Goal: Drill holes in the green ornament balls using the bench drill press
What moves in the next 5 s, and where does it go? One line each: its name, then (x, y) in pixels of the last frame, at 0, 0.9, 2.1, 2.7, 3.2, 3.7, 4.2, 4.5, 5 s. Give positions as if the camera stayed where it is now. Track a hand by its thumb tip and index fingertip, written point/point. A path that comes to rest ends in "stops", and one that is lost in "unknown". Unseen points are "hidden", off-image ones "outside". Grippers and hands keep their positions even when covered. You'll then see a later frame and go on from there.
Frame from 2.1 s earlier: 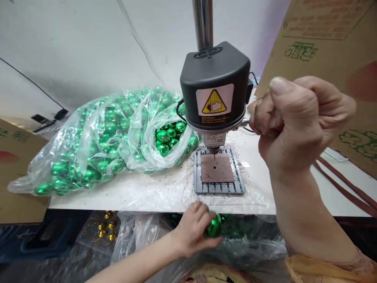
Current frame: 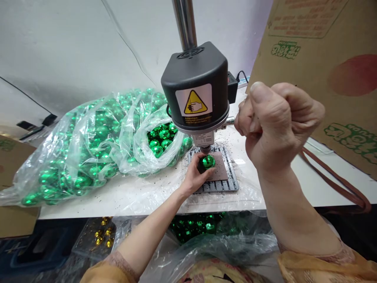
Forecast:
green ornament ball: hidden hidden hidden hidden (159, 150) (181, 157) (198, 159) (202, 159) (207, 160)
left hand: (214, 167)/(208, 156) (216, 169)/(207, 157) (216, 168)/(207, 156) (203, 229)/(205, 214) (161, 156)/(161, 148) (180, 154)/(182, 144) (199, 158)/(195, 148) (206, 164)/(200, 149) (211, 168)/(205, 153)
right hand: (251, 86)/(260, 130) (251, 124)/(265, 153) (248, 105)/(263, 142) (249, 82)/(256, 120) (248, 86)/(254, 124) (249, 86)/(258, 128) (249, 88)/(263, 130) (247, 88)/(262, 128) (250, 87)/(262, 128)

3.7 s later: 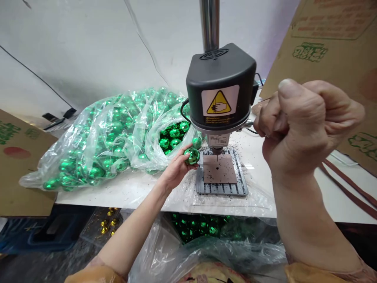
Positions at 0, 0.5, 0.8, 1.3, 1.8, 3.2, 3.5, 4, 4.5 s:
drill press feed lever: (251, 123) (253, 122) (254, 122) (255, 122) (256, 123) (253, 129) (253, 131) (252, 123) (250, 122)
green ornament ball: (191, 156) (207, 159) (211, 159) (217, 162) (218, 163) (218, 165) (218, 165) (217, 165) hidden
left hand: (191, 153)/(193, 143) (209, 158)/(205, 148) (216, 165)/(210, 150) (221, 169)/(215, 154) (223, 169)/(215, 157) (223, 173)/(215, 159) (223, 173)/(214, 159) (222, 171)/(212, 159) (197, 198)/(199, 190)
right hand: (278, 87)/(283, 131) (278, 89)/(289, 133) (276, 90)/(288, 131) (281, 88)/(289, 131) (283, 86)/(289, 133) (265, 143)/(287, 166) (261, 151)/(281, 170) (276, 97)/(286, 138) (279, 84)/(281, 125)

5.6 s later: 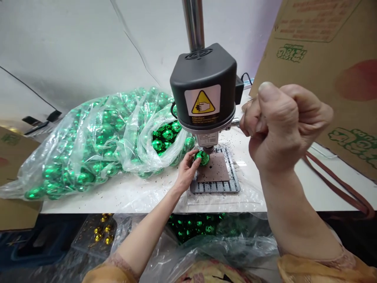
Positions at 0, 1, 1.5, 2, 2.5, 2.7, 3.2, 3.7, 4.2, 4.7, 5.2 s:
green ornament ball: (202, 158) (210, 163) (211, 164) (211, 163) (211, 164) (207, 177) hidden hidden hidden hidden hidden
green ornament ball: hidden hidden hidden hidden hidden hidden hidden (169, 133) (199, 157) (208, 161) (210, 163)
left hand: (200, 157)/(199, 151) (215, 170)/(209, 157) (215, 170)/(209, 157) (215, 170)/(209, 157) (215, 169)/(208, 157) (215, 184)/(206, 172) (186, 182)/(189, 175) (174, 133)/(172, 129) (200, 157)/(197, 150) (211, 167)/(207, 152) (215, 169)/(208, 157)
right hand: (259, 90)/(265, 131) (258, 107)/(270, 144) (251, 137)/(274, 159) (246, 149)/(267, 165) (257, 112)/(270, 146) (256, 87)/(265, 130) (259, 89)/(262, 131) (258, 92)/(262, 134) (262, 93)/(265, 135) (260, 97)/(268, 134) (262, 96)/(265, 136)

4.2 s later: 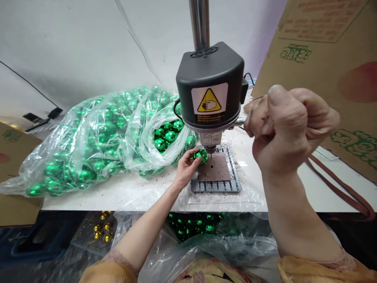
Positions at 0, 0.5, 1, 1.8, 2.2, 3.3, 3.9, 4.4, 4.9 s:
green ornament ball: (201, 156) (210, 160) (212, 163) (212, 163) (213, 163) hidden hidden hidden hidden
green ornament ball: hidden hidden hidden hidden hidden hidden (169, 138) (199, 157) (206, 160)
left hand: (201, 157)/(199, 149) (213, 166)/(208, 152) (216, 168)/(209, 157) (217, 168)/(210, 157) (217, 168)/(210, 157) (181, 173)/(183, 167) (170, 140)/(168, 131) (195, 150)/(197, 148) (211, 163)/(205, 153)
right hand: (269, 92)/(270, 135) (267, 96)/(274, 133) (269, 95)/(271, 135) (256, 136)/(280, 158) (252, 145)/(272, 164) (269, 86)/(267, 130) (266, 93)/(269, 134) (267, 95)/(272, 135) (270, 94)/(273, 136)

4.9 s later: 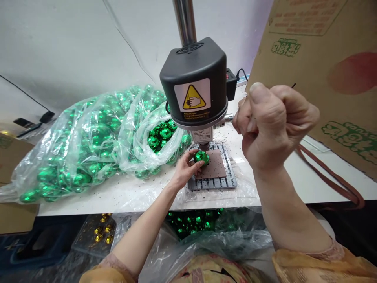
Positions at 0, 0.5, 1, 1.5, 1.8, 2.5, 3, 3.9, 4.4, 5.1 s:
drill press feed lever: (230, 119) (230, 118) (231, 119) (231, 119) (231, 120) (231, 124) (232, 127) (225, 118) (227, 117) (229, 119)
green ornament ball: (201, 158) (204, 160) (206, 160) (207, 161) (208, 161) (209, 161) (209, 161) hidden hidden hidden
green ornament ball: hidden hidden hidden hidden hidden hidden hidden hidden (164, 131) (200, 156)
left hand: (206, 161)/(200, 151) (211, 164)/(203, 153) (214, 165)/(207, 153) (214, 167)/(208, 153) (214, 167)/(207, 153) (213, 167)/(207, 154) (213, 168)/(207, 154) (177, 171)/(182, 165) (172, 135)/(169, 128) (203, 162)/(199, 149)
right hand: (250, 89)/(259, 131) (249, 91)/(257, 131) (247, 88)/(259, 130) (250, 88)/(259, 130) (251, 99)/(259, 136) (243, 135)/(266, 157) (239, 148)/(258, 165) (250, 80)/(253, 123) (248, 84)/(255, 127) (248, 84)/(259, 126)

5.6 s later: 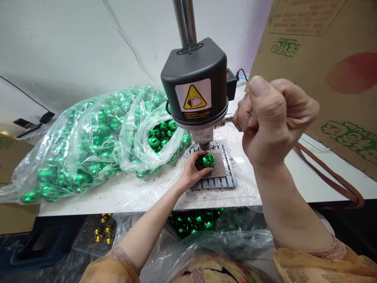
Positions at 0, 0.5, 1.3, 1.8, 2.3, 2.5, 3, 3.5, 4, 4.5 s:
green ornament ball: hidden hidden hidden hidden hidden hidden (169, 146) (191, 156) (202, 158) (208, 160)
left hand: (213, 168)/(207, 154) (215, 168)/(206, 154) (214, 169)/(207, 155) (212, 170)/(203, 159) (192, 212)/(193, 199) (161, 148)/(165, 143) (169, 146)/(170, 135) (190, 154)/(186, 148) (205, 160)/(200, 151) (214, 167)/(206, 154)
right hand: (253, 81)/(258, 124) (251, 112)/(261, 147) (241, 141)/(262, 160) (248, 85)/(258, 127) (254, 86)/(254, 129) (253, 89)/(253, 130) (250, 90)/(256, 132) (250, 92)/(257, 133) (251, 93)/(262, 134) (249, 95)/(262, 134)

